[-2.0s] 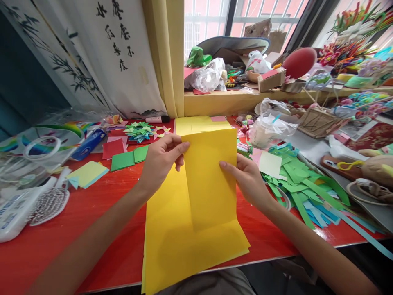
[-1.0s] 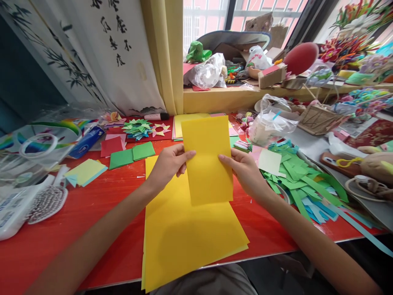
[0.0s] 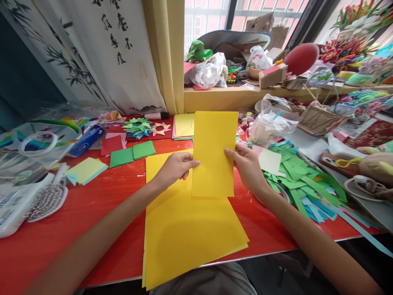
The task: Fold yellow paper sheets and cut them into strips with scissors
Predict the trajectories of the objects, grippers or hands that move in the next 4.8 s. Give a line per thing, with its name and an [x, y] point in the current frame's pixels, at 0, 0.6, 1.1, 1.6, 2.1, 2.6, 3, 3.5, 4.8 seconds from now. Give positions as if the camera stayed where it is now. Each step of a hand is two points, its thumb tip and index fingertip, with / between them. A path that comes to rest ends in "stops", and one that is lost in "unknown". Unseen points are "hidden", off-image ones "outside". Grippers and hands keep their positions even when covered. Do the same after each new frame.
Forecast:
folded yellow paper sheet: [214, 154] [201, 149] [187, 147] [173, 116] [153, 75] [162, 72] [161, 71] [156, 67] [176, 83]
black-handled scissors: hidden [221, 160] [218, 158] [222, 149] [216, 167] [222, 165] stops
left hand: [200, 162]/[198, 167] [190, 159]/[190, 163] [181, 153]/[180, 156] [167, 134]/[168, 135] [155, 116]/[159, 117] [163, 120]/[167, 120] [164, 121]/[168, 120] [162, 119]/[166, 120] [170, 124]/[174, 123]
right hand: [228, 149]/[222, 143] [222, 154]/[219, 153] [223, 162]/[220, 158] [221, 160]/[220, 158] [213, 171]/[214, 180] [220, 169]/[222, 180] [224, 169]/[223, 181] [217, 169]/[220, 181] [217, 169]/[219, 181]

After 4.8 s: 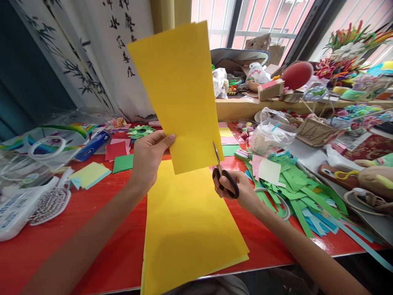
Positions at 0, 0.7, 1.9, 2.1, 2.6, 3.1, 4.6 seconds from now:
folded yellow paper sheet: [182, 98] [185, 107] [193, 115] [197, 118] [199, 121] [200, 125] [204, 132]
black-handled scissors: [222, 175] [222, 173] [227, 171] [229, 170] [229, 168] stops
left hand: [176, 135]/[179, 133] [179, 138]/[182, 138] [185, 141]/[188, 141] [187, 143]/[190, 144] [189, 145]/[192, 146] [190, 146]/[192, 148] [194, 150]/[195, 153]
right hand: [218, 177]/[221, 190] [218, 175]/[222, 190] [224, 172]/[220, 186] [231, 170]/[221, 186] [228, 168]/[223, 187] stops

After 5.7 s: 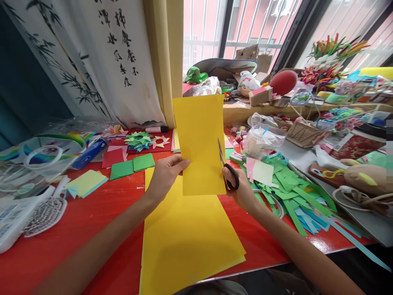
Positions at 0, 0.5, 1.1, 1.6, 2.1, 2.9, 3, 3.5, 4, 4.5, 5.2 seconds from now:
folded yellow paper sheet: [201, 145] [201, 149] [203, 151] [204, 152] [182, 138] [206, 179] [204, 182] [192, 176] [185, 162] [193, 168] [196, 171]
black-handled scissors: [226, 168] [226, 168] [226, 166] [227, 166] [229, 161] [241, 159] [238, 160] [231, 161] [218, 179] stops
left hand: [191, 159]/[193, 162] [192, 162]/[195, 164] [194, 164]/[196, 166] [195, 166]/[197, 167] [178, 154]/[179, 151] [197, 181]/[202, 178] [200, 181]/[205, 178] [194, 172]/[195, 170] [186, 160]/[186, 156] [194, 167]/[194, 162] [198, 171]/[199, 166]
right hand: [222, 169]/[228, 185] [222, 169]/[228, 185] [222, 168]/[227, 184] [222, 167]/[228, 183] [229, 159]/[220, 169] [225, 163]/[224, 160] [223, 165]/[222, 162] [220, 164]/[221, 169] [209, 180]/[218, 198] [210, 174]/[215, 195] [210, 175]/[219, 190]

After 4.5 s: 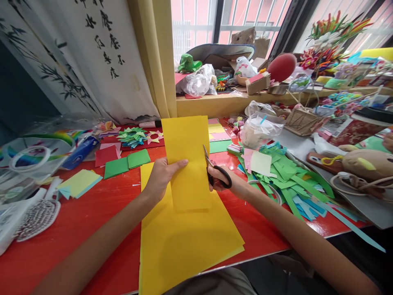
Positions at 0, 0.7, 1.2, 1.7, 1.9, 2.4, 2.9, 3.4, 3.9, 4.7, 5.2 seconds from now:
folded yellow paper sheet: [188, 162] [191, 166] [191, 166] [191, 168] [191, 168] [193, 170] [196, 172] [198, 175] [200, 179] [202, 183] [203, 184]
left hand: [189, 161]/[189, 156] [193, 165]/[194, 159] [194, 165]/[194, 160] [195, 167]/[196, 159] [195, 167]/[196, 160] [196, 168]/[198, 162] [198, 171]/[199, 167] [200, 173]/[201, 170] [202, 176]/[204, 173] [205, 179]/[205, 177] [205, 180]/[206, 178]
right hand: [206, 168]/[212, 188] [206, 168]/[216, 183] [205, 170]/[215, 183] [205, 170]/[214, 182] [206, 169]/[214, 183] [207, 168]/[214, 182] [208, 167]/[216, 180] [207, 166]/[215, 179] [209, 166]/[215, 178] [212, 163]/[214, 176] [212, 164]/[217, 178]

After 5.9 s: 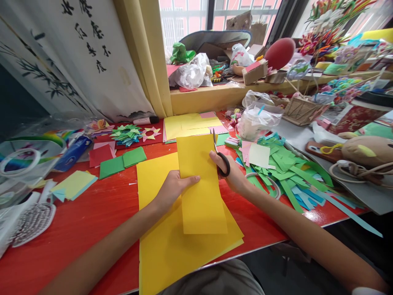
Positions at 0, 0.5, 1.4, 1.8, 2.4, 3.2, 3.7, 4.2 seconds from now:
folded yellow paper sheet: [200, 184] [200, 184] [197, 186] [198, 186] [174, 171] [155, 190] stops
black-handled scissors: [219, 157] [219, 156] [219, 158] [219, 158] [223, 151] [180, 189] stops
yellow paper strips: hidden hidden hidden hidden [211, 186] [215, 187] [247, 169] hidden
left hand: [202, 177]/[204, 173] [202, 176]/[204, 172] [199, 177]/[202, 174] [200, 176]/[202, 173] [176, 166]/[177, 162] [158, 182]/[161, 180] stops
right hand: [211, 154]/[217, 170] [211, 154]/[216, 171] [212, 154]/[217, 172] [212, 156]/[217, 173] [213, 150]/[214, 164] [208, 159]/[206, 158] [234, 140]/[225, 142] [233, 150]/[230, 151]

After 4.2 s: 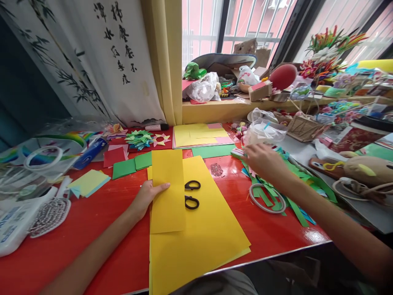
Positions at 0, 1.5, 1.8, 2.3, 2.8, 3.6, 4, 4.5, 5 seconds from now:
folded yellow paper sheet: [168, 190] [201, 195] [210, 187] [209, 177] [201, 171] [194, 168] [195, 173] [220, 162] [230, 147]
yellow paper piece: hidden [174, 193] [172, 206] stops
left hand: [171, 184]/[173, 182] [169, 183]/[169, 179] [175, 169]/[176, 164] [188, 148]/[188, 146] [188, 148]/[188, 146] [182, 144]/[182, 144] [184, 146]/[181, 146] [200, 161]/[197, 162] [199, 162]/[198, 162]
right hand: [241, 161]/[238, 161] [207, 172]/[215, 183] [216, 165]/[221, 177] [216, 160]/[225, 172] [188, 132]/[186, 141] [184, 131]/[185, 139] [191, 124]/[188, 134] [219, 100]/[221, 107] [246, 84]/[245, 88]

